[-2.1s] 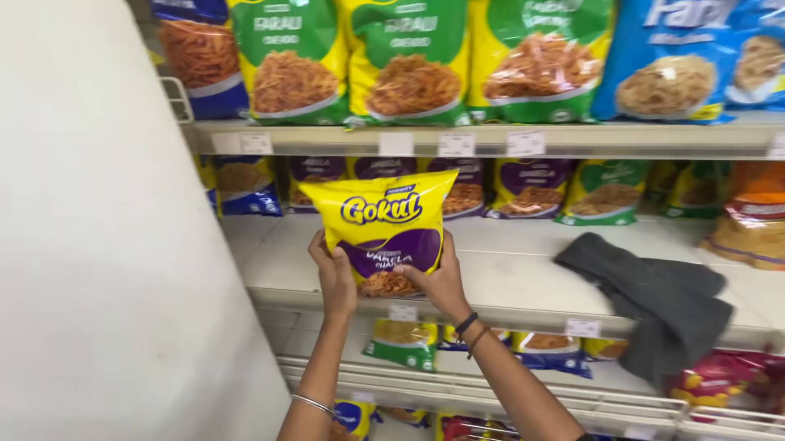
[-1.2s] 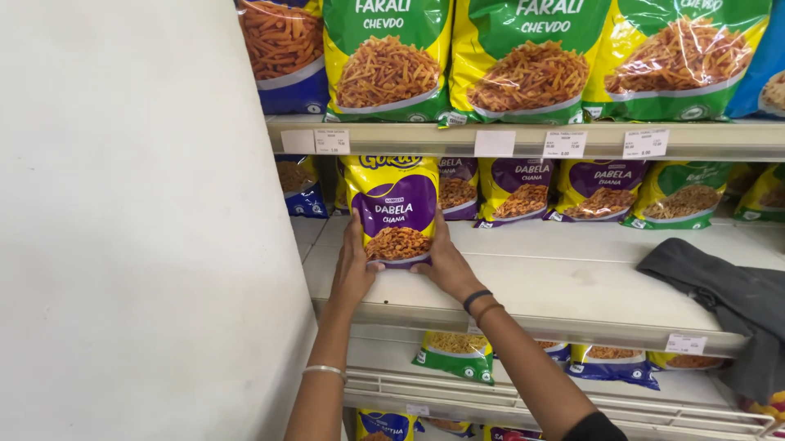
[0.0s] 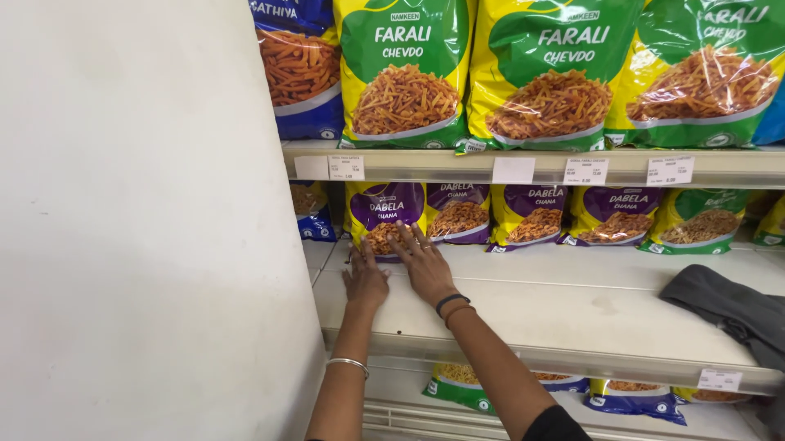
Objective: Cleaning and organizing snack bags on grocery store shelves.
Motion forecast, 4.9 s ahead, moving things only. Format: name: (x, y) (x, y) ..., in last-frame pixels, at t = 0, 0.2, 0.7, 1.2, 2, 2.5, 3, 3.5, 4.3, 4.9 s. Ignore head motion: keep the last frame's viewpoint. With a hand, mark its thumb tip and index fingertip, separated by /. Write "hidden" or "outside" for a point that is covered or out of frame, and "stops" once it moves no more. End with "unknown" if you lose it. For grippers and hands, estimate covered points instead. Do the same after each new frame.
yellow and purple Dabela Chana bag: hidden hidden hidden hidden outside outside outside outside outside (701, 317)
dark grey cloth: (734, 309) (734, 309) (734, 309) (734, 309) (734, 309) (734, 309) (734, 309) (734, 309) (734, 309) (747, 337)
left hand: (390, 271)/(361, 237) (391, 274)/(363, 240) (396, 265)/(371, 236) (394, 267)/(373, 234) (559, 421)/(563, 400) outside outside outside outside (647, 327)/(600, 288)
right hand: (413, 261)/(389, 233) (418, 266)/(392, 238) (410, 266)/(394, 239) (411, 265)/(398, 238) (587, 397)/(573, 376) outside outside outside outside (734, 324)/(755, 286)

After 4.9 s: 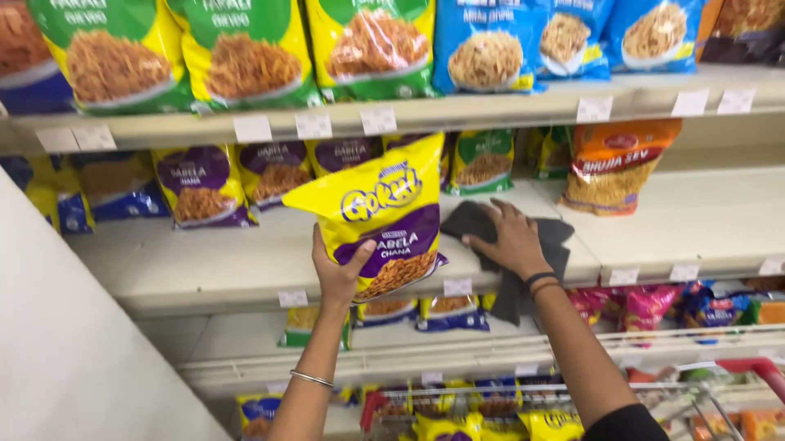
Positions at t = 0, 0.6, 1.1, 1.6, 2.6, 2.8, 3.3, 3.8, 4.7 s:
yellow and purple Dabela Chana bag: (380, 223) (379, 204) (375, 204) (370, 210) (366, 211) (342, 210) (362, 225) (351, 228) (367, 214)
dark grey cloth: (515, 245) (454, 201) (415, 246) (416, 204) (450, 245) (390, 255) (435, 266) (432, 286) (495, 246)
left hand: (369, 239)/(342, 215) (348, 202)/(349, 192) (330, 202)/(352, 194) (331, 203)/(351, 195) (399, 248)/(342, 222) (361, 230)/(346, 217) (316, 230)/(325, 207) (309, 226)/(326, 204) (300, 172)/(315, 167)
right hand: (468, 232)/(484, 202) (463, 206)/(475, 178) (400, 279)/(373, 265) (419, 224)/(401, 191) (439, 242)/(444, 222) (356, 284)/(345, 244) (413, 217)/(419, 214) (437, 281)/(434, 262) (400, 163)/(407, 151)

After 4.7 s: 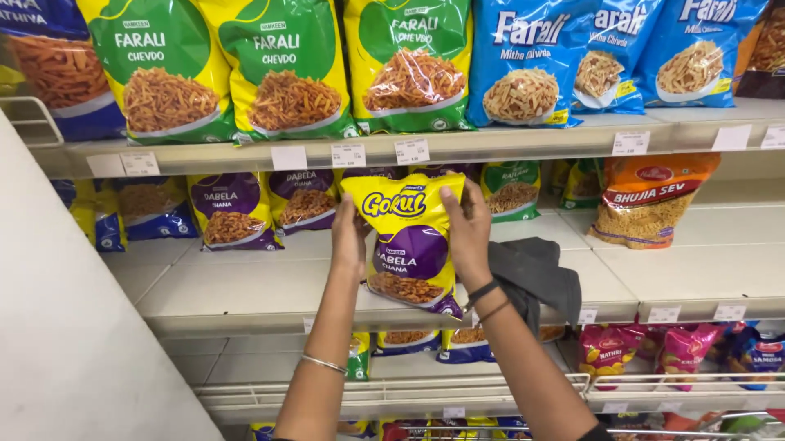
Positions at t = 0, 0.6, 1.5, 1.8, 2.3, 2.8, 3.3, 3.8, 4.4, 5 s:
yellow and purple Dabela Chana bag: (407, 243) (402, 243) (405, 235) (406, 233) (404, 232) (376, 235) (311, 212) (304, 211) (304, 206) (304, 195)
left hand: (341, 200)/(354, 195) (339, 178)/(334, 185) (387, 248)/(348, 212) (360, 216)/(360, 217) (369, 254)/(331, 217) (366, 292)/(333, 239) (305, 259)/(277, 207) (292, 249)/(276, 204) (314, 257)/(292, 236) (355, 331)/(361, 321)
right hand: (444, 193)/(449, 181) (462, 172)/(455, 175) (460, 222)/(447, 212) (466, 210)/(459, 207) (455, 238)/(474, 214) (390, 291)/(428, 240) (340, 259)/(345, 218) (344, 251)/(333, 217) (336, 259)/(321, 241) (382, 312)/(376, 293)

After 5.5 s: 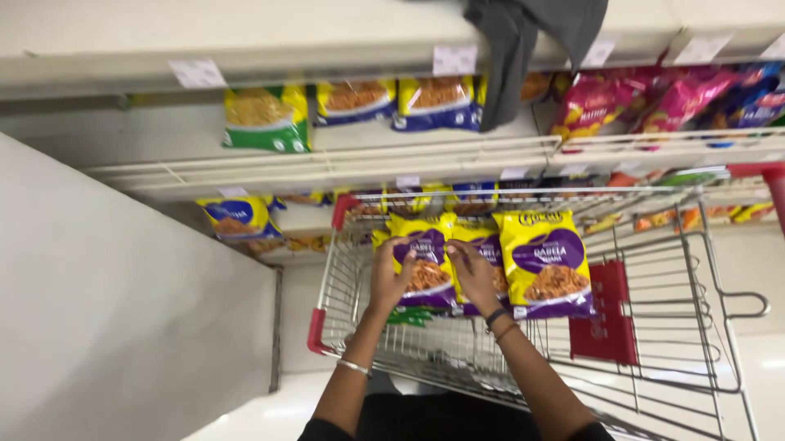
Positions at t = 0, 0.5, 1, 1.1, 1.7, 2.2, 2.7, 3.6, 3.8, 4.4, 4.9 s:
yellow and purple Dabela Chana bag: (423, 260) (424, 247) (426, 241) (429, 239) (414, 187) outside outside outside outside outside outside
dark grey cloth: (527, 34) (527, 34) (527, 34) (527, 34) (527, 34) (527, 34) (553, 43) (411, 8) outside (449, 20) (401, 50)
left hand: (413, 255)/(408, 243) (414, 238)/(389, 246) (421, 235)/(400, 254) (424, 233)/(404, 240) (401, 216)/(368, 194) outside outside outside outside outside outside
right hand: (452, 249)/(450, 242) (435, 242)/(454, 252) (436, 237)/(444, 239) (440, 240)/(452, 238) (435, 222)/(457, 185) outside (443, 20)/outside (335, 68)/(278, 36) outside outside outside

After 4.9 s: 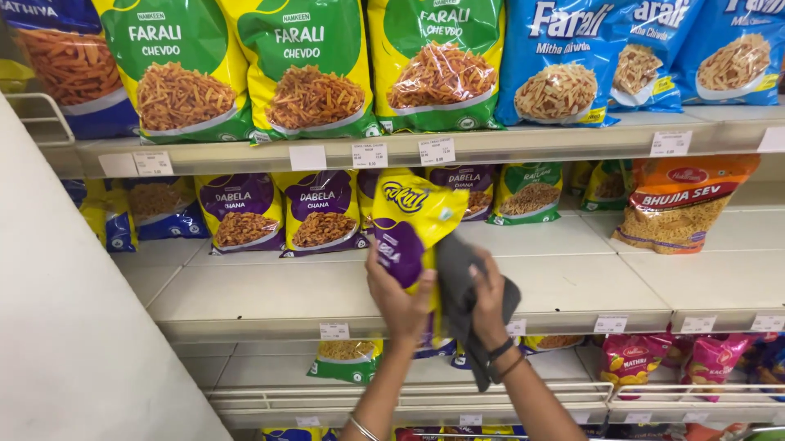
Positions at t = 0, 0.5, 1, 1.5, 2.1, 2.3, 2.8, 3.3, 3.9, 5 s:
yellow and purple Dabela Chana bag: (411, 239) (391, 255) (376, 261) (355, 247) (406, 245) (421, 246) (411, 247) (422, 242) (415, 238) (416, 233)
dark grey cloth: (472, 300) (447, 272) (436, 283) (452, 314) (573, 275) stops
left hand: (439, 269)/(380, 239) (386, 267)/(367, 239) (355, 269)/(359, 251) (339, 262)/(329, 247) (422, 256)/(367, 246) (411, 251)/(374, 232) (365, 186)/(364, 185) (361, 177)/(354, 179) (398, 261)/(363, 224) (411, 289)/(377, 242)
right hand: (474, 267)/(472, 246) (462, 207)/(469, 182) (416, 234)/(438, 211) (461, 313)/(448, 294) (470, 258)/(466, 231) (451, 230)/(468, 203) (475, 200)/(469, 190) (489, 169)/(486, 164) (463, 237)/(462, 222) (428, 276)/(443, 241)

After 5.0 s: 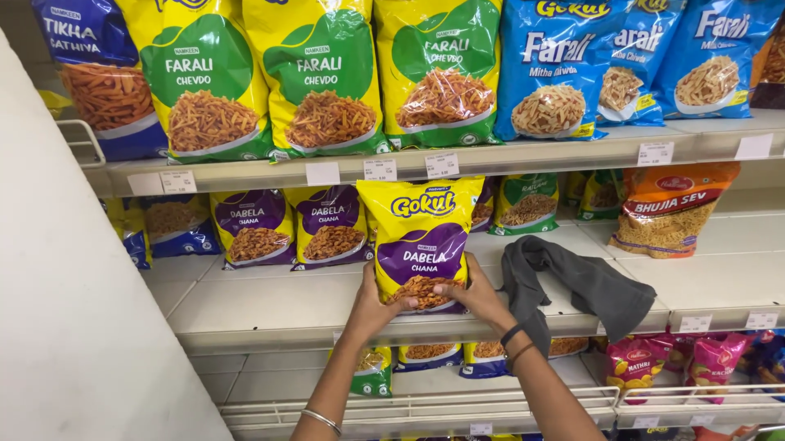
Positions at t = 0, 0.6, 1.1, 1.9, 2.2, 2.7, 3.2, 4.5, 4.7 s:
yellow and purple Dabela Chana bag: (421, 246) (407, 229) (398, 222) (395, 218) (397, 218) (399, 219) (406, 203) hidden hidden
left hand: (419, 301)/(383, 257) (402, 268)/(369, 240) (392, 257)/(359, 227) (386, 282)/(386, 254) (333, 286)/(336, 260) (326, 284)/(328, 268) (484, 396)/(487, 386) outside outside
right hand: (435, 288)/(447, 254) (424, 274)/(432, 225) (411, 264)/(435, 218) (400, 277)/(393, 247) (393, 279)/(386, 253) (398, 274)/(391, 252) (513, 370)/(496, 353) outside outside

